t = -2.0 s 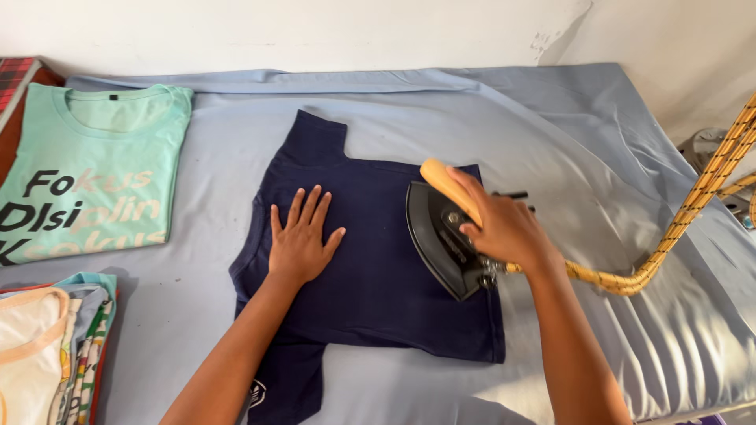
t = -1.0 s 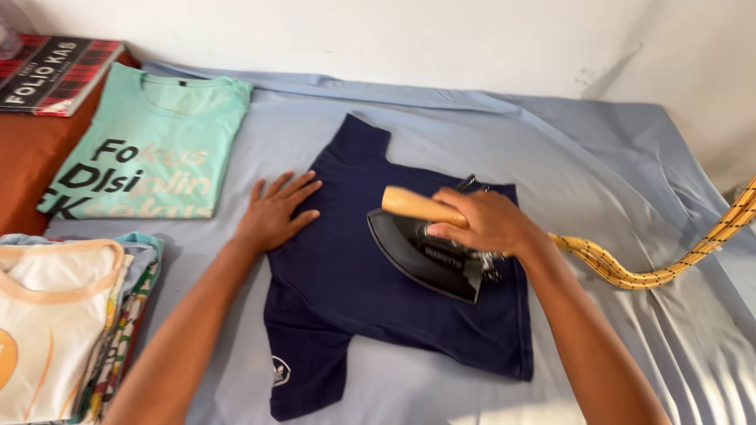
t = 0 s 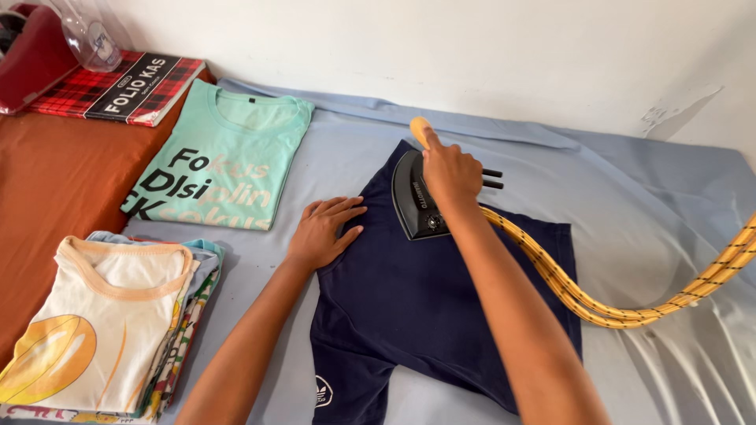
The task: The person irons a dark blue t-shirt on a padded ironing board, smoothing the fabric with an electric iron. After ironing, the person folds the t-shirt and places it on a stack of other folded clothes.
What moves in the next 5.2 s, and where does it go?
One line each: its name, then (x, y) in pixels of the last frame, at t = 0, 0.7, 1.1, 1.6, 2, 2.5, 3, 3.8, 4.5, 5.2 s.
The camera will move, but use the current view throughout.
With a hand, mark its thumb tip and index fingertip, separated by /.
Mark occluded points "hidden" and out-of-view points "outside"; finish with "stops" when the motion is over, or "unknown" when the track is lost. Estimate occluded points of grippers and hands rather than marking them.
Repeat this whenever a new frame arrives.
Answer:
black steam iron with wooden handle: (425, 191) (422, 187) (427, 192) (432, 244) (423, 316) (438, 232) (425, 304) (438, 270) (433, 230) (417, 239)
left hand: (360, 229)/(363, 208) (357, 230)/(360, 213) (355, 229)/(360, 212) (353, 226)/(358, 211) (351, 234)/(342, 197) (358, 220)/(350, 197) (343, 213)/(343, 189) (346, 213)/(348, 188) (350, 213)/(349, 189) (350, 236)/(341, 199)
right hand: (424, 153)/(429, 128) (419, 158)/(420, 130) (436, 175)/(417, 131) (448, 229)/(418, 181) (442, 300)/(405, 266) (453, 209)/(455, 182) (439, 299)/(426, 263) (449, 255)/(438, 224) (448, 218)/(441, 190) (436, 220)/(436, 201)

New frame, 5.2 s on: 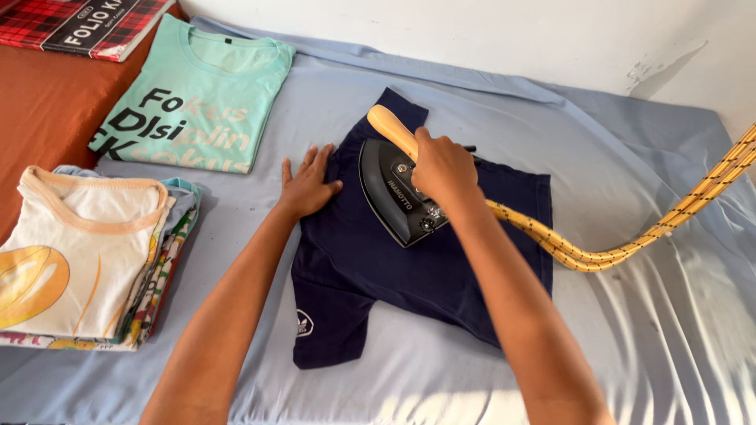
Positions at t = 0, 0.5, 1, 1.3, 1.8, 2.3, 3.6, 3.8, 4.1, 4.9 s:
black steam iron with wooden handle: (404, 185) (421, 243) (399, 167) (410, 202) (409, 278) (383, 251) (552, 232) (551, 233) (552, 230) (548, 211)
left hand: (337, 184)/(329, 146) (324, 191)/(340, 163) (314, 196)/(336, 172) (309, 197)/(330, 175) (313, 183)/(335, 171) (316, 181)/(315, 165) (384, 218)/(373, 174) (386, 226)/(371, 177) (404, 232)/(365, 186) (457, 198)/(463, 168)
right hand: (424, 167)/(424, 148) (442, 228)/(448, 209) (420, 145)/(419, 127) (431, 189)/(422, 161) (414, 260)/(425, 244) (399, 227)/(402, 212) (569, 222)/(587, 202) (556, 226)/(576, 208) (555, 218)/(566, 213) (564, 205)/(575, 193)

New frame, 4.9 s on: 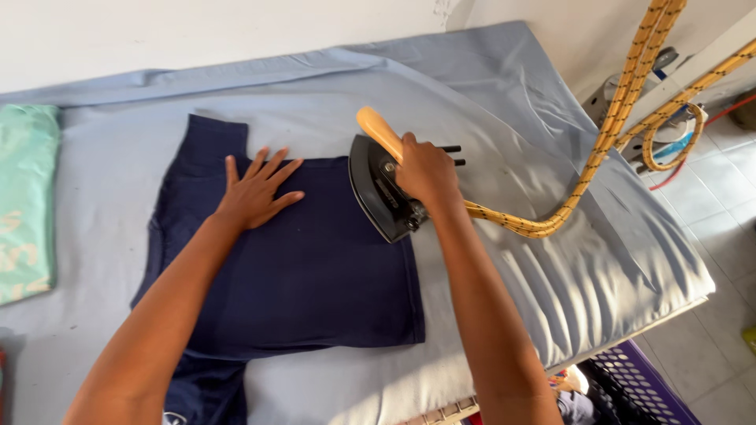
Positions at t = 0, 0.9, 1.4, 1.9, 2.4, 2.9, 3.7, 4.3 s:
black steam iron with wooden handle: (390, 179) (330, 202) (238, 197) (230, 161) (240, 162) (318, 218) (400, 214) (394, 208)
left hand: (301, 197)/(298, 160) (176, 192)/(181, 170) (161, 187)/(168, 162) (156, 186)/(166, 166) (159, 185)/(171, 165) (154, 183)/(170, 165) (300, 231)/(278, 189) (278, 237)/(269, 224)
right hand: (401, 169)/(408, 153) (345, 187)/(336, 170) (224, 173)/(255, 166) (240, 132)/(233, 114) (248, 146)/(248, 126) (337, 203)/(339, 182) (417, 195)/(424, 186) (400, 189)/(419, 182)

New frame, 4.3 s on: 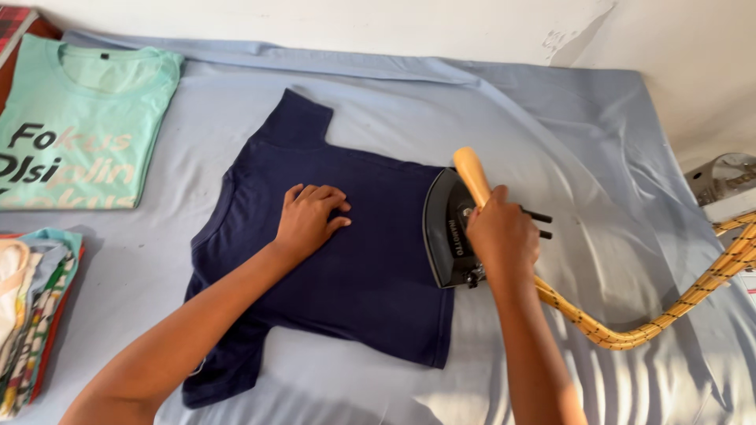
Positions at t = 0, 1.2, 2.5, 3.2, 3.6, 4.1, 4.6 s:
black steam iron with wooden handle: (464, 224) (465, 223) (398, 202) (324, 181) (322, 182) (330, 210) (331, 178)
left hand: (348, 221)/(343, 207) (355, 218)/(350, 211) (244, 160)/(228, 141) (223, 161)/(239, 136) (214, 153)/(229, 130) (232, 153)/(242, 139) (228, 143)/(213, 117)
right hand: (476, 208)/(497, 207) (489, 208)/(507, 202) (397, 189)/(427, 174) (321, 171)/(332, 147) (325, 157)/(339, 151) (339, 193)/(339, 182) (345, 159)/(343, 145)

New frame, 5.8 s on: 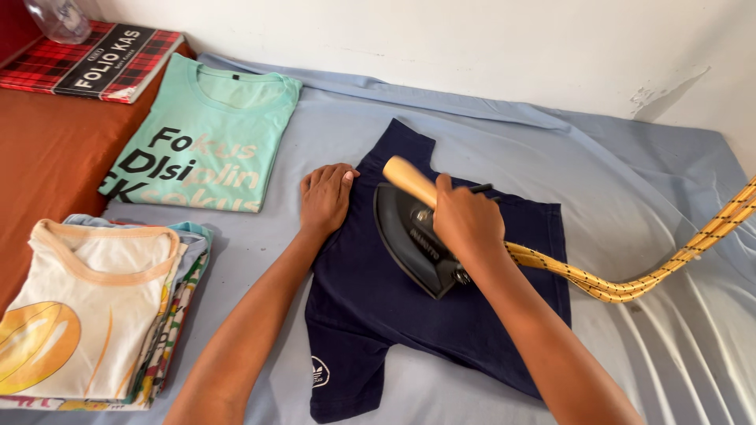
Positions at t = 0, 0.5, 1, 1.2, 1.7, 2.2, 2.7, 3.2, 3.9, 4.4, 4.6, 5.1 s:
black steam iron with wooden handle: (421, 233) (425, 217) (419, 286) (415, 240) (420, 227) (406, 220) (413, 296) (403, 255) (427, 313) (433, 252) (452, 289) (502, 297)
left hand: (349, 172)/(355, 175) (345, 176)/(352, 173) (340, 204)/(349, 175) (342, 203)/(341, 168) (334, 193)/(343, 182) (331, 189)/(341, 186) (333, 194)/(341, 189) (322, 199)/(318, 180) (326, 263)/(327, 236) (324, 262)/(332, 232) (328, 260)/(348, 223) (384, 218)/(388, 194)
right hand: (444, 206)/(450, 194) (447, 201)/(434, 179) (437, 264)/(440, 247) (438, 211)/(440, 193) (443, 211)/(437, 193) (426, 188)/(428, 182) (441, 272)/(433, 260) (430, 226)/(430, 212) (447, 293)/(439, 275) (453, 228)/(451, 214) (482, 269)/(478, 255) (527, 282)/(538, 270)

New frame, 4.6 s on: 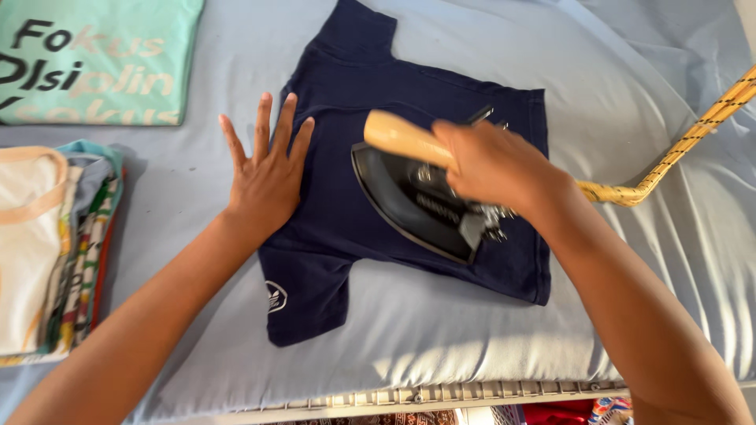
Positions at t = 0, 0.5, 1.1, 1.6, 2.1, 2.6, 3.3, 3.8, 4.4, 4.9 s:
black steam iron with wooden handle: (425, 191) (477, 199) (484, 153) (454, 123) (406, 104) (388, 118) (396, 158) (474, 229) (540, 149) (551, 241)
left hand: (287, 166)/(307, 122) (351, 117)/(355, 90) (346, 115)/(345, 77) (316, 85)/(329, 56) (305, 78)/(319, 33) (304, 77)/(308, 32) (292, 80)/(281, 47) (345, 138)/(358, 111) (415, 146)/(407, 113) (353, 127)/(354, 87)
right hand: (458, 168)/(455, 153) (504, 183)/(517, 170) (514, 137)/(505, 112) (481, 98)/(476, 81) (431, 78)/(426, 60) (411, 87)/(412, 68) (420, 135)/(396, 125) (510, 199)/(502, 185) (578, 138)/(569, 116) (592, 231)/(588, 206)

